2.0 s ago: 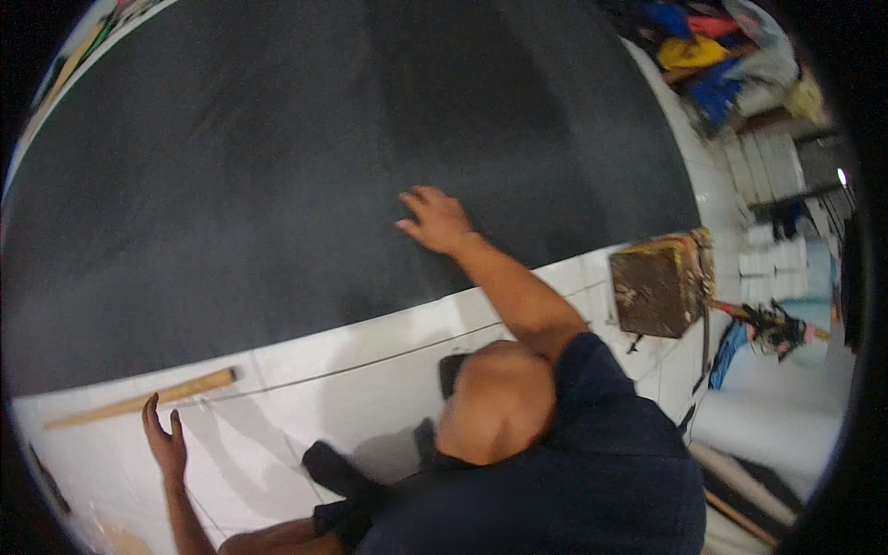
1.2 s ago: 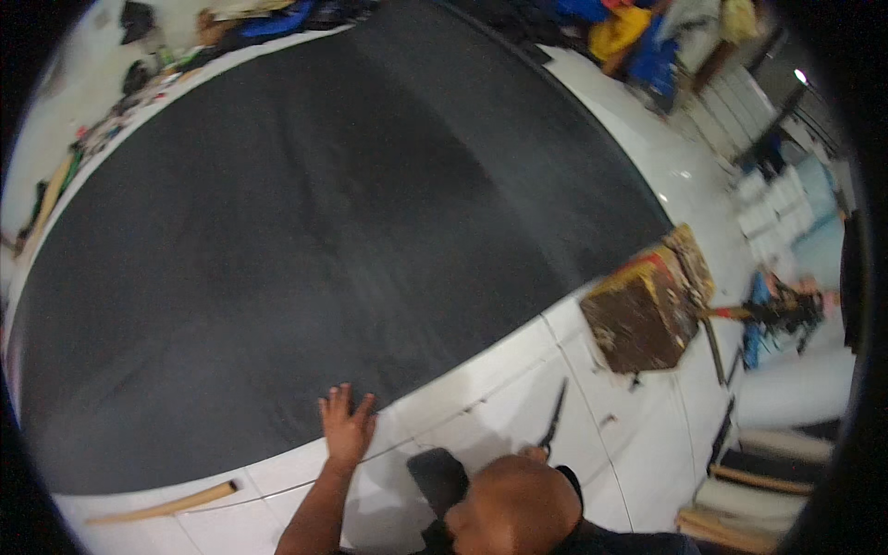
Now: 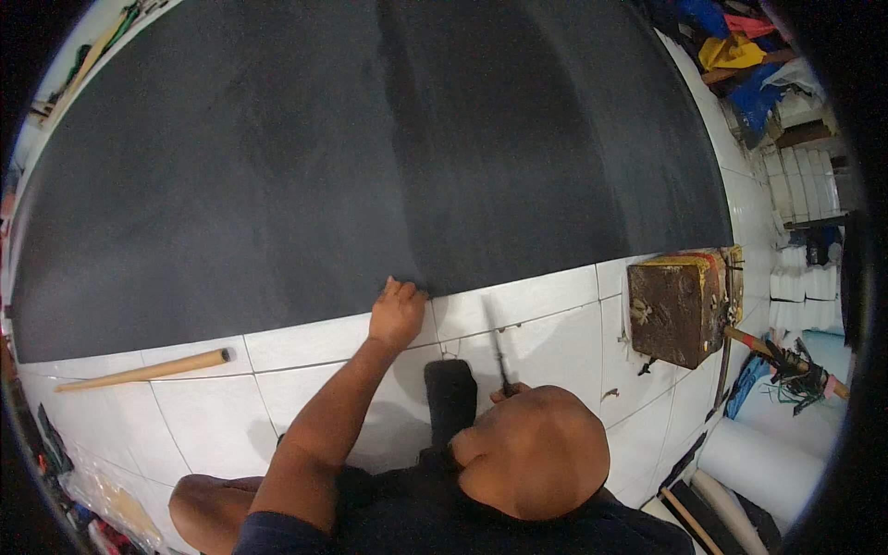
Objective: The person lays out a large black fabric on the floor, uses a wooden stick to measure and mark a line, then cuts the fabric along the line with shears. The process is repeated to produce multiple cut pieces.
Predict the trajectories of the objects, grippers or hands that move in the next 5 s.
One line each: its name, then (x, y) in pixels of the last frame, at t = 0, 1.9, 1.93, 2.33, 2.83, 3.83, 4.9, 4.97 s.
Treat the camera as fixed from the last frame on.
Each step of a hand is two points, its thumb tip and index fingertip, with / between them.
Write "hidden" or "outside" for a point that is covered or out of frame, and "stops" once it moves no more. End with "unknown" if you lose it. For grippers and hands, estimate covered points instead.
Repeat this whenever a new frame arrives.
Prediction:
black-handled shears: (504, 375) (437, 320) (435, 316) (430, 287) (422, 235) (409, 133) (389, 66) (390, 66)
large black fabric: (437, 146) (450, 142) (448, 140) (442, 128) (453, 109) stops
left hand: (419, 306)/(420, 298) (419, 308)/(421, 304) (419, 308)/(421, 304) (408, 318)/(412, 300) (408, 332)/(414, 301) (429, 338)/(434, 300) (391, 135)/(365, 104) (394, 138)/(367, 109)
right hand: (473, 433)/(481, 414) (424, 342)/(432, 353) (423, 339)/(432, 351) (418, 321)/(427, 334) (407, 260)/(419, 280) (396, 150)/(405, 181) (374, 78)/(378, 108) (374, 79)/(382, 106)

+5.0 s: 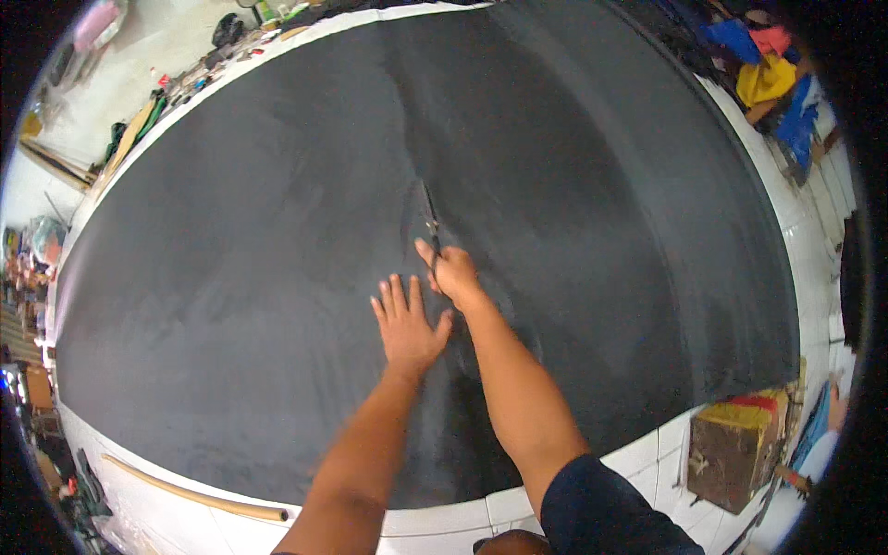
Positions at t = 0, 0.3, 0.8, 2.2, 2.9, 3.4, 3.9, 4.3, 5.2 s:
black-handled shears: (433, 228) (437, 201) (420, 149) (401, 74) (392, 33) (386, 19) (384, 13) (439, 61) (541, 171)
left hand: (446, 314)/(412, 278) (458, 317)/(422, 279) (460, 341)/(425, 307) (386, 119)/(361, 107) (389, 130)/(364, 117) (394, 138)/(367, 126) (399, 140)/(373, 132) (396, 139)/(369, 129) (345, 152)/(330, 139)
right hand: (416, 241)/(430, 272) (429, 246)/(443, 271) (420, 225)/(437, 248) (405, 133)/(421, 152) (395, 73)/(409, 90) (388, 44)/(398, 59) (387, 33)/(398, 43) (453, 103)/(470, 104) (517, 239)/(556, 232)

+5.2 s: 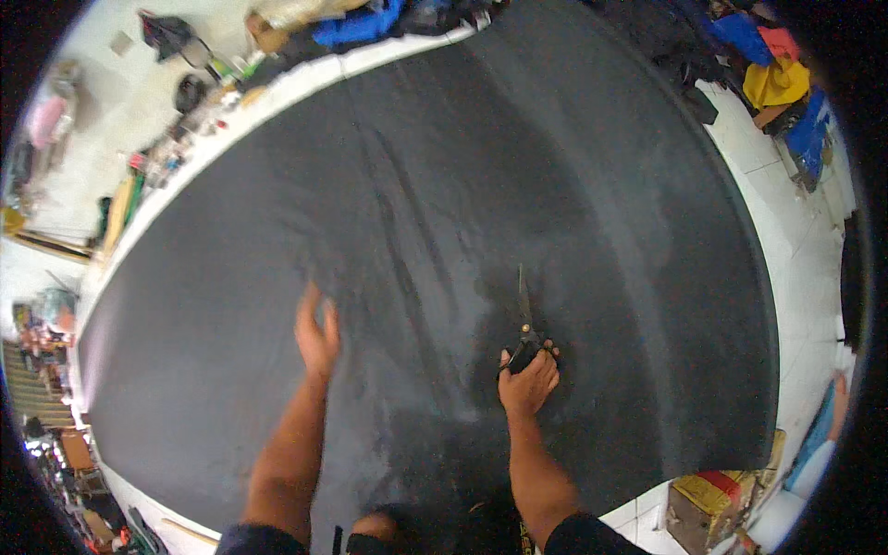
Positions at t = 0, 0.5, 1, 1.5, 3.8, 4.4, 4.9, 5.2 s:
black-handled shears: (526, 329) (610, 497) (603, 539) (594, 550) stops
large black fabric: (590, 250) (590, 250) (590, 250) (590, 250) (513, 83) (489, 184) (144, 301) (89, 353)
left hand: (329, 312)/(310, 295) (312, 549)/(307, 540) outside outside outside (79, 489)/(90, 493) (72, 468)/(79, 472) (46, 413)/(51, 413)
right hand: (508, 358)/(546, 346) (594, 501)/(606, 493) (578, 545)/(588, 541) (522, 523)/(531, 504) outside/(740, 510) (154, 545)/outside (56, 450)/(68, 468) (54, 442)/(62, 452)

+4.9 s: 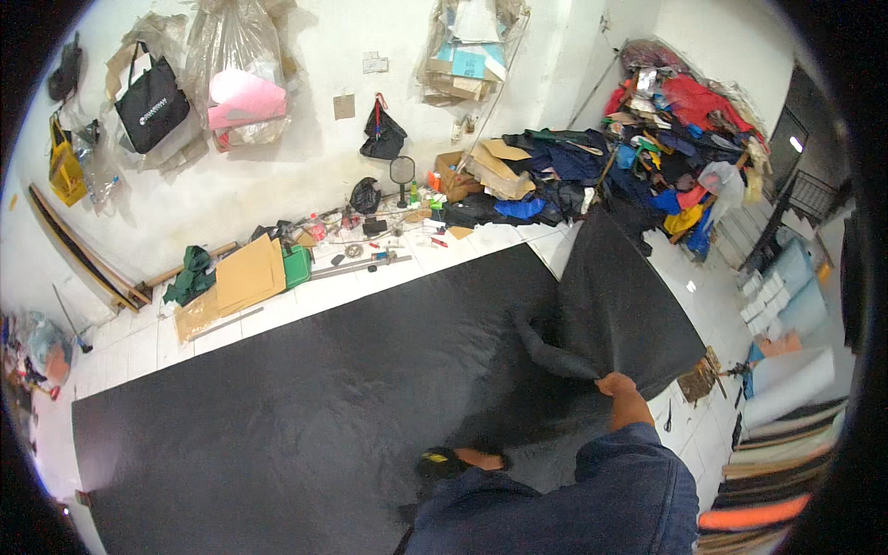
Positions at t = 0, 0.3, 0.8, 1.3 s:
large black fabric: (617, 305) (585, 331) (468, 367) (270, 439)
left hand: outside (182, 514)/(178, 513) (152, 518)/(158, 524) (81, 441)/(83, 442)
right hand: (598, 381)/(609, 380) (547, 420)/(561, 417) (407, 471)/(435, 472) (250, 516)/(270, 526)

